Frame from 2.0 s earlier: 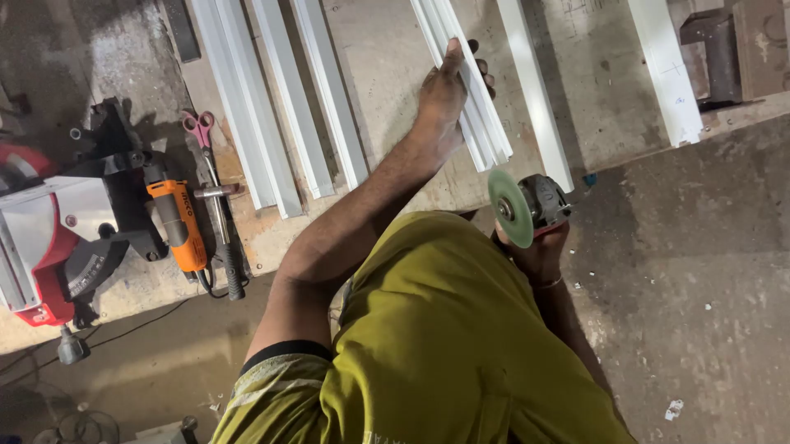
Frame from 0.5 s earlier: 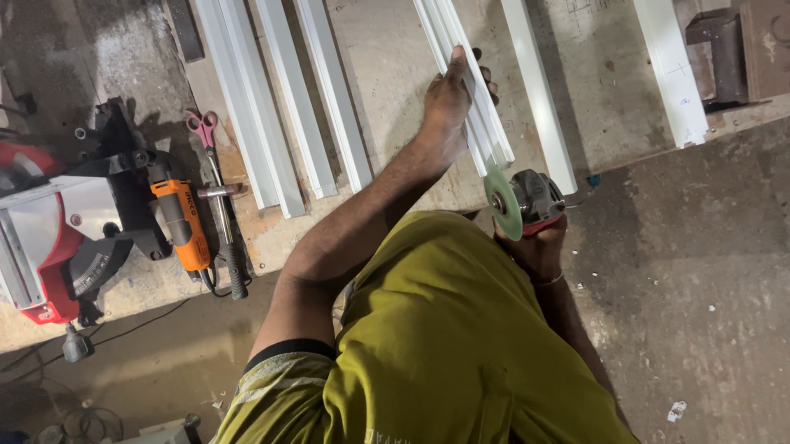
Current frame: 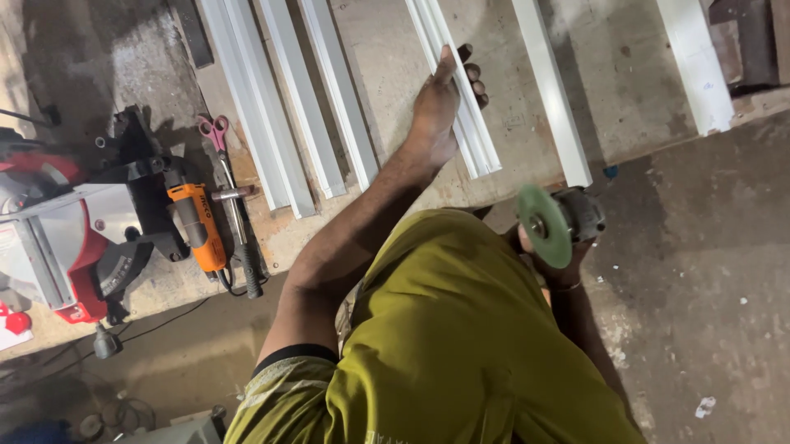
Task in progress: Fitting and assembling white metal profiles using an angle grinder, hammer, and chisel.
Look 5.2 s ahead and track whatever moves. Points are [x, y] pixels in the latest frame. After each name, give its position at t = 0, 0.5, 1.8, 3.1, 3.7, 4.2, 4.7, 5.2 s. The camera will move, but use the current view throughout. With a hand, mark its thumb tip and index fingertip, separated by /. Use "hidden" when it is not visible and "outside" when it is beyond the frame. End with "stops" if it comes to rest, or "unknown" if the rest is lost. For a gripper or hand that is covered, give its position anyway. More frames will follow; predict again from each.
red angle grinder with green disc: [558, 227] [567, 211] [545, 190] [639, 261] [598, 203] [582, 200] [567, 197] [551, 194]
white metal profile: [453, 84] [413, 82] [341, 38] [306, 83] stops
white metal profile: [552, 92] [552, 92] [552, 92] [510, 57] [388, 56] [273, 103] [273, 103] [380, 81]
left hand: [445, 48]/[473, 52] [425, 66]/[429, 71] [380, 124]/[343, 98] [520, 132]/[505, 102] [403, 191]/[389, 163] unknown
right hand: [529, 216]/[545, 204] [528, 224]/[539, 211] [510, 205]/[514, 206] [616, 258]/[607, 254] [574, 209]/[582, 197] [504, 197]/[505, 186] [520, 187]/[528, 168] [531, 204]/[533, 196]

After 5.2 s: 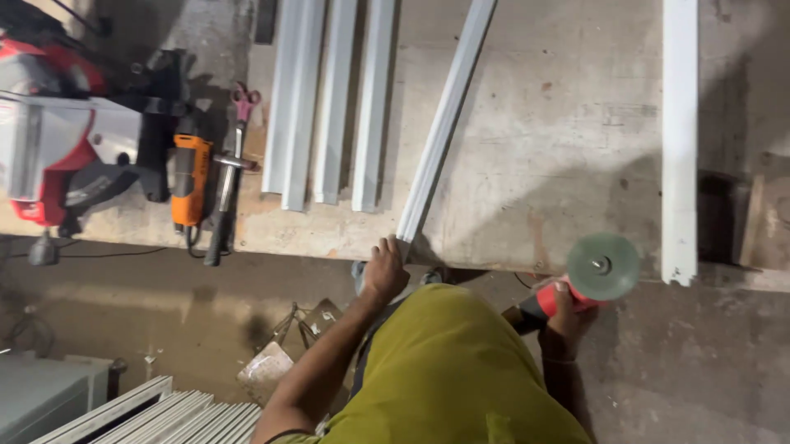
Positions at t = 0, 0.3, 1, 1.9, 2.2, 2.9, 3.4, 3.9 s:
red angle grinder with green disc: [580, 282] [573, 288] [566, 318] [560, 290] [563, 287] [559, 286] [563, 303] [552, 299]
white metal profile: [443, 123] [453, 157] [531, 179] [527, 171] [530, 172] [530, 174] [532, 177] [531, 182]
left hand: [404, 273]/[392, 243] [450, 202]/[452, 199] [547, 162]/[544, 157] [543, 140]/[552, 140] [548, 140]/[554, 144] [545, 145]/[554, 145] [544, 160]/[558, 151] [544, 160]/[557, 151]
right hand: [559, 285]/[562, 278] [551, 292]/[556, 282] [539, 317]/[551, 304] [533, 295]/[550, 286] [531, 296]/[546, 288] [527, 293]/[543, 286] [530, 300]/[543, 294] [524, 293]/[547, 278]

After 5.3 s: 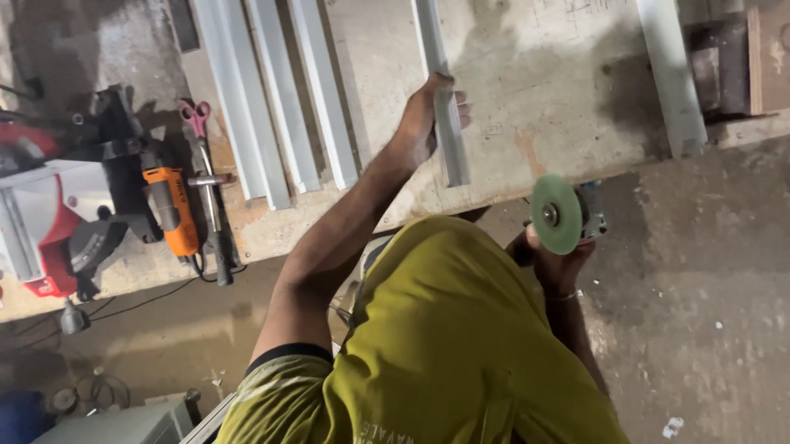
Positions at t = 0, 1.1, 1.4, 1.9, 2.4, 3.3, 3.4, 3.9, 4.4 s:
red angle grinder with green disc: [564, 217] [564, 211] [564, 206] [549, 222] [536, 243] [534, 233] [533, 233] [533, 229] [529, 243]
white metal profile: [441, 92] outside outside [401, 69] [477, 120] [484, 121] [485, 123] stops
left hand: [450, 83]/[448, 92] outside [348, 38]/[359, 20] [402, 51]/[417, 45] [476, 64]/[494, 84] [487, 70]/[498, 92] [488, 71]/[499, 93] [489, 80]/[501, 97] [487, 79]/[498, 95]
right hand: [529, 226]/[550, 208] [530, 226]/[543, 213] [532, 224]/[544, 209] [517, 238]/[529, 224] [505, 252]/[523, 240] [502, 242]/[519, 229] [503, 242]/[519, 226] [504, 239]/[519, 225] [498, 249]/[520, 229]

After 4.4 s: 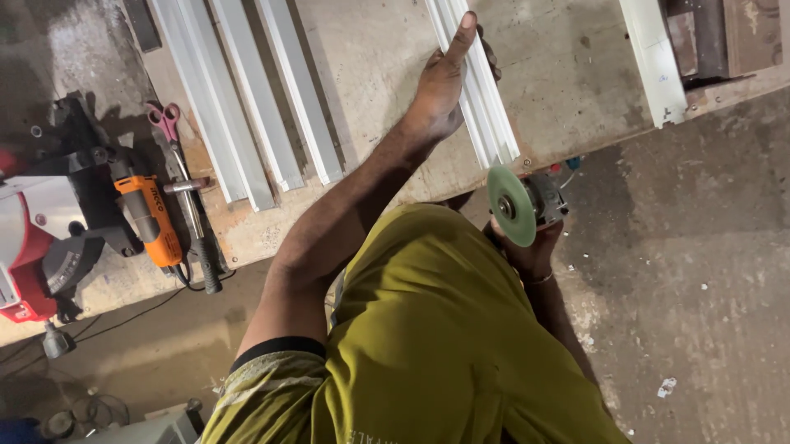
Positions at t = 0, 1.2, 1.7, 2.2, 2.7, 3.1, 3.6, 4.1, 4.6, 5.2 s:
red angle grinder with green disc: [523, 207] [525, 220] [555, 203] [553, 184] [561, 173] [553, 170] [564, 178] [515, 131] [382, 119] [137, 219]
white metal profile: [473, 83] [459, 82] [411, 42] [372, 29] [298, 29] [294, 27] [292, 72] stops
left hand: [468, 26]/[482, 45] [459, 30]/[472, 48] [416, 49]/[443, 59] [408, 90]/[397, 102] [333, 89]/[303, 82] [330, 112]/[295, 83] [403, 121]/[373, 92] [462, 218]/[467, 177] [366, 215]/[352, 173] [164, 281]/[135, 269]
right hand: [491, 216]/[513, 193] [551, 215]/[518, 198] [521, 207]/[533, 194] [522, 200]/[528, 187] [527, 194]/[530, 180] [522, 193]/[526, 181] [540, 184]/[541, 175] [503, 129]/[489, 128] [376, 114]/[368, 127] [169, 218]/[171, 228]

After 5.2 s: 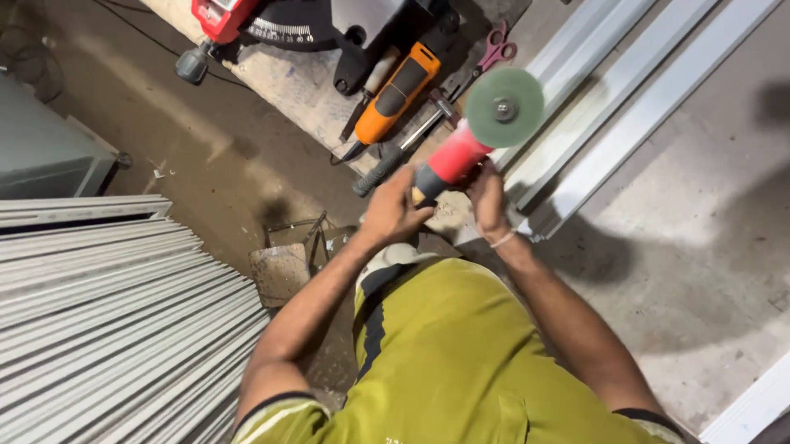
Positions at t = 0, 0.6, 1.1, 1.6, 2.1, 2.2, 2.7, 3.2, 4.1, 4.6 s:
red angle grinder with green disc: [473, 139] [445, 101] outside hidden hidden hidden hidden hidden [500, 31] [500, 31]
white metal profile: [642, 120] [642, 120] [642, 120] [642, 120] [642, 120] [642, 120] [642, 120] [642, 120] [575, 193] [679, 266]
hammer with black grip: [407, 146] [495, 185] [637, 283] [629, 302] [599, 282] [605, 283] [597, 291] stops
chisel with white handle: [372, 86] [372, 86] [372, 86] [372, 86] [372, 86] [372, 86] [372, 86] [364, 69] [472, 184] [524, 262]
left hand: [435, 211]/[427, 171] [428, 173]/[411, 146] [536, 39]/outside [528, 90]/[523, 77] [370, 123]/[359, 106] [349, 121]/[338, 106] [320, 104]/[307, 91] [346, 98]/[347, 83] [467, 205]/[476, 185] [526, 272]/[531, 264]
right hand: [485, 165]/[463, 160] [477, 190]/[484, 186] [606, 285]/[621, 289] [609, 293]/[624, 300] [581, 289]/[602, 286] [595, 286]/[618, 285] [507, 382]/[512, 371] [486, 354]/[495, 338] [555, 214]/[607, 212] [684, 302]/[693, 300]

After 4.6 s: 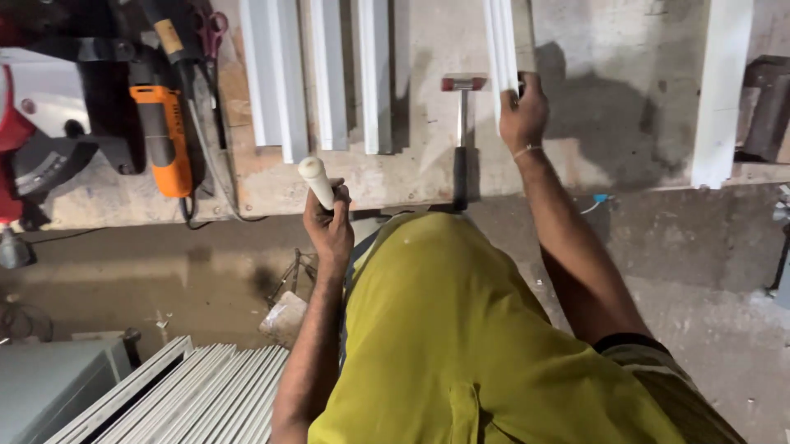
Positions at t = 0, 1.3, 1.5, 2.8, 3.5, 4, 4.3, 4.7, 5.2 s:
white metal profile: [510, 62] [487, 140] [476, 150] [487, 180] [484, 169] [485, 169] [485, 167] [485, 166] [494, 173]
hammer with black grip: [462, 139] [559, 222] [581, 203] [499, 148] [491, 147] [488, 148] [489, 147] [488, 147] [524, 164]
chisel with white handle: [318, 185] [428, 161] [433, 162] [483, 176] [486, 197] [490, 195] [490, 190] [495, 188] [490, 203]
left hand: [338, 189]/[337, 179] [476, 120]/[471, 116] [466, 134]/[452, 124] [492, 180]/[467, 156] [490, 199]/[492, 190] [492, 198]/[494, 189] [493, 192]/[495, 182] [497, 192]/[501, 178] [487, 204]/[496, 200]
right hand: [503, 90]/[509, 81] [570, 262]/[571, 240] [577, 247]/[587, 229] [487, 176]/[505, 163] [479, 169]/[499, 154] [480, 168]/[498, 149] [475, 168]/[497, 147] [481, 172]/[498, 143] [522, 189]/[527, 182]

